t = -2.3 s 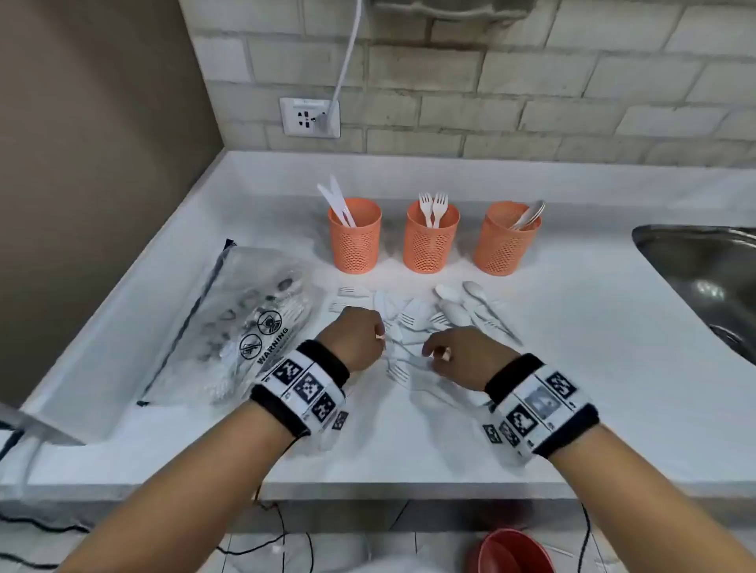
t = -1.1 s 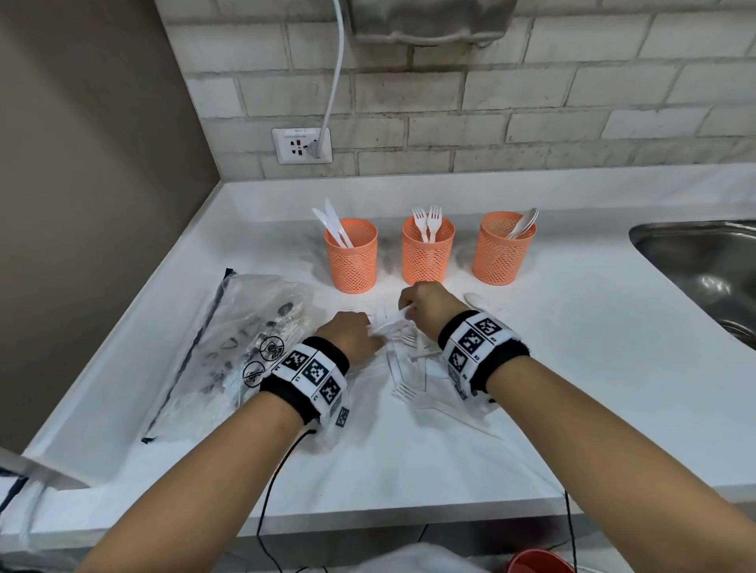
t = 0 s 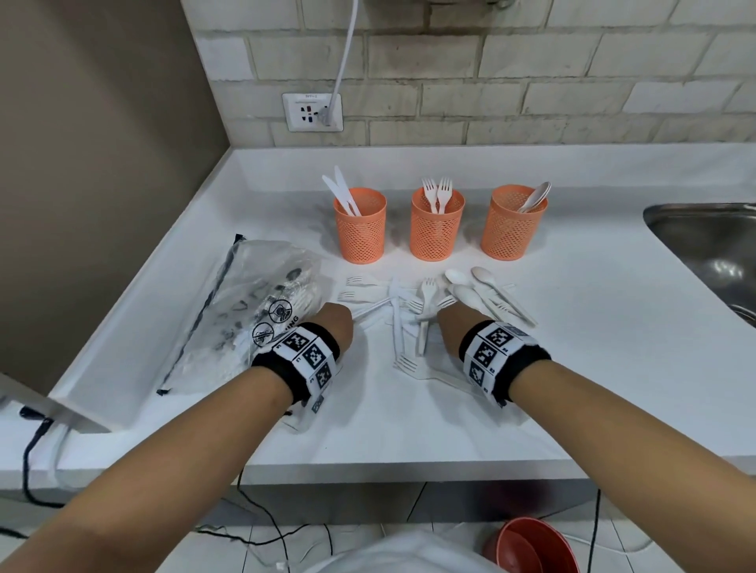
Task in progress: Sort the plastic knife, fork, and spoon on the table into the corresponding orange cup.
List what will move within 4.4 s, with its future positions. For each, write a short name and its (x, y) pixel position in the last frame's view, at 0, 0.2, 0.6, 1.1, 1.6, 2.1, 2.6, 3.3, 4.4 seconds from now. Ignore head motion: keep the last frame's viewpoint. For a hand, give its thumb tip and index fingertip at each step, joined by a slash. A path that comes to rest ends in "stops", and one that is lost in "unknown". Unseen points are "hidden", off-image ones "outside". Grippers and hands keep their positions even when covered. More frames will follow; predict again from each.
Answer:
bunch of white plastic knives: (369, 310) (361, 298) (359, 259) (360, 249) (361, 255) (382, 276) (394, 297) (380, 281) (390, 275)
bunch of white plastic knives: hidden hidden hidden (422, 283) (439, 285) (435, 286) (426, 326) (417, 323) (436, 295)
left hand: (346, 319)/(339, 318) (346, 301)/(337, 305) (352, 276)/(356, 286) (374, 270)/(377, 273) (379, 267)/(369, 276) (374, 288)/(366, 291) (381, 320)/(376, 319) (364, 292)/(360, 298) (379, 287)/(368, 285)
right hand: (435, 328)/(443, 309) (446, 333)/(446, 330) (446, 320)/(439, 312) (424, 296)/(426, 282) (451, 287)/(449, 287) (453, 296)/(449, 287) (448, 327)/(447, 312) (442, 316)/(432, 301) (461, 305)/(453, 295)

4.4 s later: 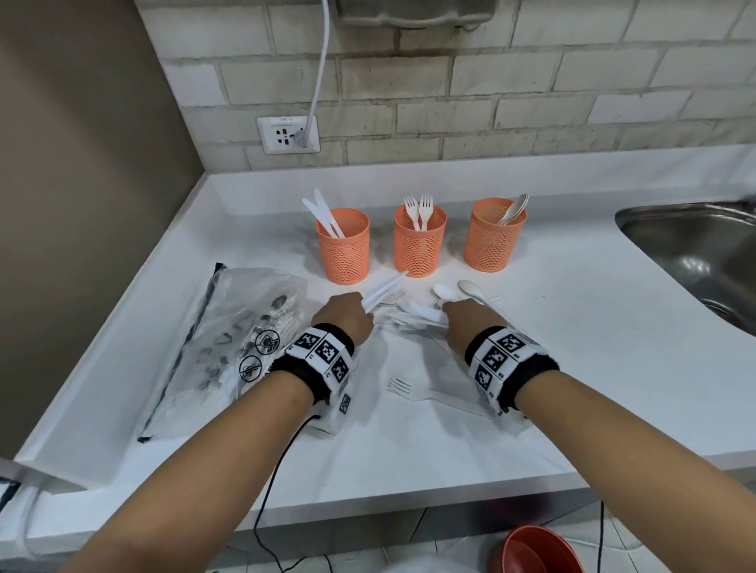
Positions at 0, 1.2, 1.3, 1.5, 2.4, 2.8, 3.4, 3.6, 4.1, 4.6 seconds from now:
bunch of white plastic knives: (378, 295) (377, 313) (373, 302) (359, 296) (396, 276) (423, 294) (411, 290) (400, 288) (373, 305) (384, 303)
bunch of white plastic knives: (425, 313) (435, 316) (433, 314) (426, 300) (451, 269) (463, 288) (453, 290) (449, 287) (444, 293) (422, 289)
left hand: (367, 309)/(356, 306) (365, 339)/(346, 326) (358, 326)/(338, 314) (345, 310)/(326, 303) (402, 299)/(384, 304) (427, 318)/(404, 309) (403, 310)/(392, 308) (395, 309)/(384, 309) (353, 330)/(345, 330) (362, 320)/(378, 299)
right hand: (451, 322)/(442, 311) (459, 326)/(458, 319) (456, 322)/(457, 312) (438, 311)/(441, 293) (463, 288)/(473, 292) (470, 305)/(479, 316) (466, 306)/(472, 309) (460, 312)/(469, 310) (450, 300)/(463, 310) (439, 309)/(442, 307)

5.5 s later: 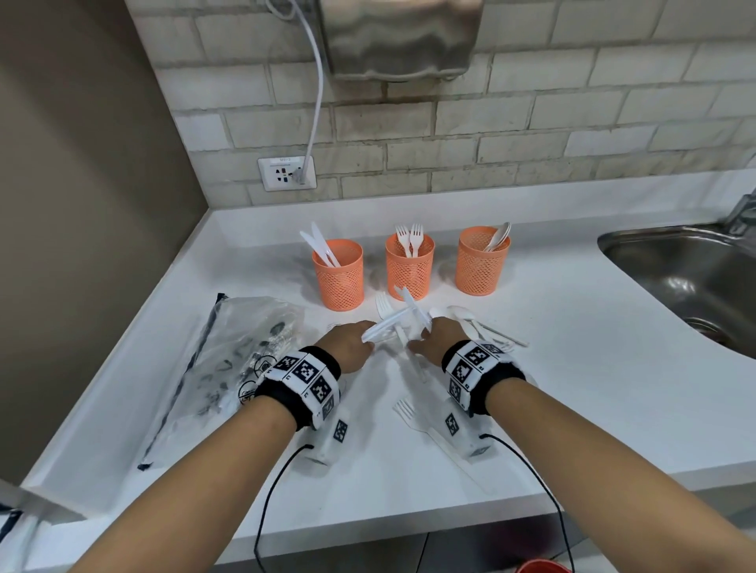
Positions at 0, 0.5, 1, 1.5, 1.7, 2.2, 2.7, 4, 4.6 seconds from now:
bunch of white plastic knives: (384, 326) (390, 311) (374, 311) (352, 295) (339, 299) (320, 260) (296, 191) (316, 248) (316, 248)
bunch of white plastic knives: (418, 311) (417, 308) (417, 300) (378, 292) (368, 280) (379, 253) (368, 193) (328, 250) (328, 250)
left hand: (370, 341)/(378, 327) (384, 342)/(392, 335) (371, 333)/(372, 337) (351, 289)/(366, 301) (342, 294)/(353, 295) (320, 253)/(337, 256) (307, 200)/(302, 184) (334, 281)/(339, 275) (345, 353)/(350, 348)
right hand: (407, 344)/(425, 341) (410, 333)/(422, 339) (422, 314)/(435, 315) (386, 313)/(383, 316) (377, 307)/(374, 307) (369, 268)/(364, 263) (356, 211)/(351, 202) (378, 275)/(375, 273) (423, 437)/(447, 414)

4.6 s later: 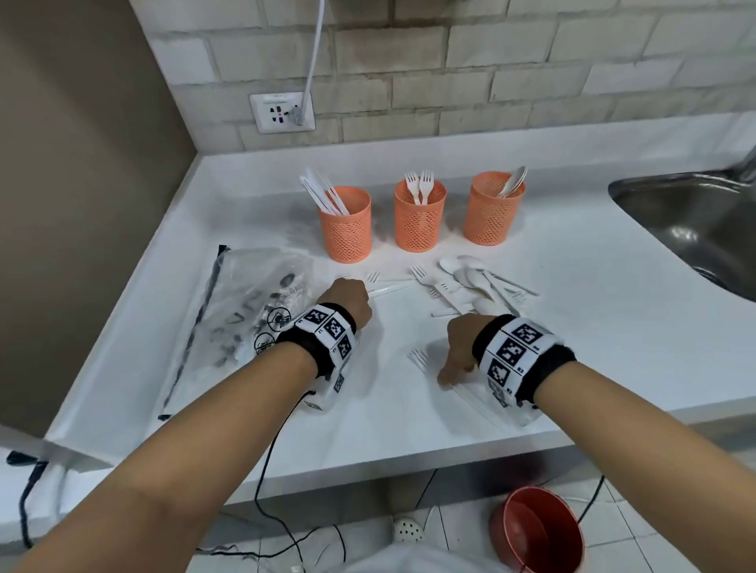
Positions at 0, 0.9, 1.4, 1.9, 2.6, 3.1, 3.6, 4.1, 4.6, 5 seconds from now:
white plastic fork: (443, 378) (423, 286) (402, 290) hidden hidden hidden hidden hidden hidden hidden
bunch of white plastic forks: (367, 285) (367, 290) (391, 290) (354, 264) (372, 262) (358, 249) (370, 256) (366, 223) (383, 205) (387, 163)
bunch of white plastic forks: hidden hidden hidden (423, 275) (400, 249) (422, 242) (404, 247) (395, 236) (425, 204) (456, 138)
left hand: (358, 304)/(361, 299) (371, 299)/(380, 301) (397, 299)/(411, 297) (356, 292)/(347, 287) (370, 276)/(367, 284) (355, 271)/(351, 272) (361, 270)/(354, 269) (370, 238)/(373, 249) (382, 216)/(395, 221) (396, 174)/(402, 178)
right hand: (440, 383)/(465, 361) (421, 298)/(433, 304) (393, 291)/(410, 296) (436, 282)/(439, 275) (419, 266)/(410, 265) (422, 255)/(436, 253) (424, 260)/(420, 261) (402, 253)/(410, 258) (431, 224)/(435, 218) (449, 158)/(439, 153)

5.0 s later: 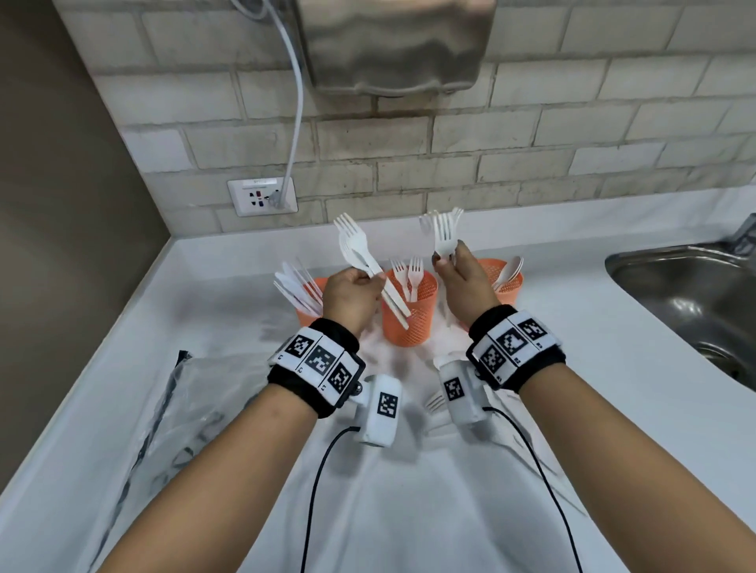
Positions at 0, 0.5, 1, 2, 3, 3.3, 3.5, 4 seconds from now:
bunch of white plastic forks: (370, 267) (384, 260) (391, 272) (394, 281) stops
bunch of white plastic forks: (445, 246) (429, 239) (407, 269) (406, 281) stops
white plastic fork: (442, 402) (442, 402) (442, 402) (450, 395) (386, 338) (420, 344) (420, 349) (413, 342)
white plastic fork: hidden hidden hidden hidden (503, 406) (488, 406) (492, 403) (503, 373)
left hand: (380, 275)/(388, 278) (394, 267)/(387, 267) (400, 276)/(383, 257) (446, 402)/(447, 381) (386, 323)/(391, 324) (427, 349)/(434, 343) (420, 358)/(435, 360) (411, 339)/(422, 356)
right hand: (439, 259)/(428, 253) (424, 248)/(416, 242) (407, 285)/(416, 244) (517, 442)/(519, 408) (512, 402)/(498, 385) (494, 408)/(492, 394) (504, 397)/(505, 387) (538, 343)/(522, 334)

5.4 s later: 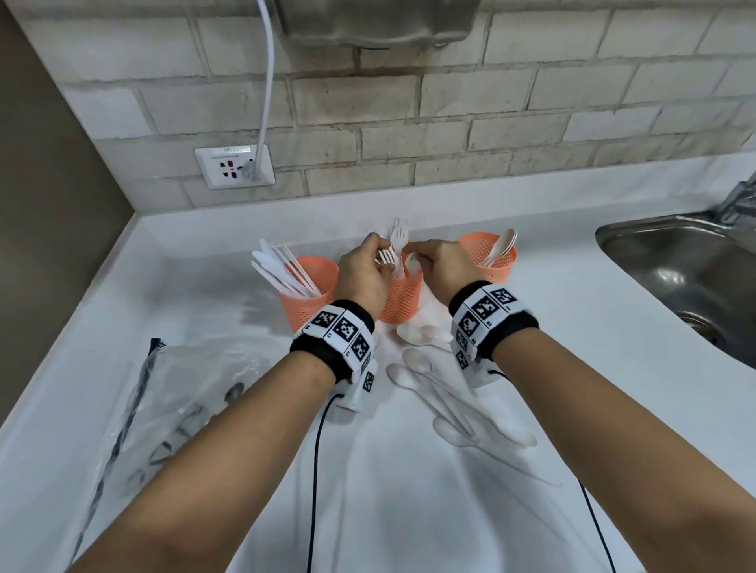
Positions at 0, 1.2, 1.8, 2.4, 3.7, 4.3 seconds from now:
bunch of white plastic spoons: (435, 388) (417, 388) (417, 370) (406, 370) (424, 350) (421, 343)
white plastic spoon: (478, 447) (478, 447) (478, 447) (478, 447) (471, 443) (437, 349)
left hand: (387, 263)/(388, 246) (408, 389)/(398, 383) (437, 393)/(426, 391) (400, 389)/(401, 396) (412, 367)/(410, 366) (408, 353)/(414, 352)
right hand: (422, 253)/(404, 248) (502, 414)/(500, 404) (502, 416)/(504, 408) (513, 409)/(501, 391) (477, 457)/(492, 432) (436, 358)/(440, 361)

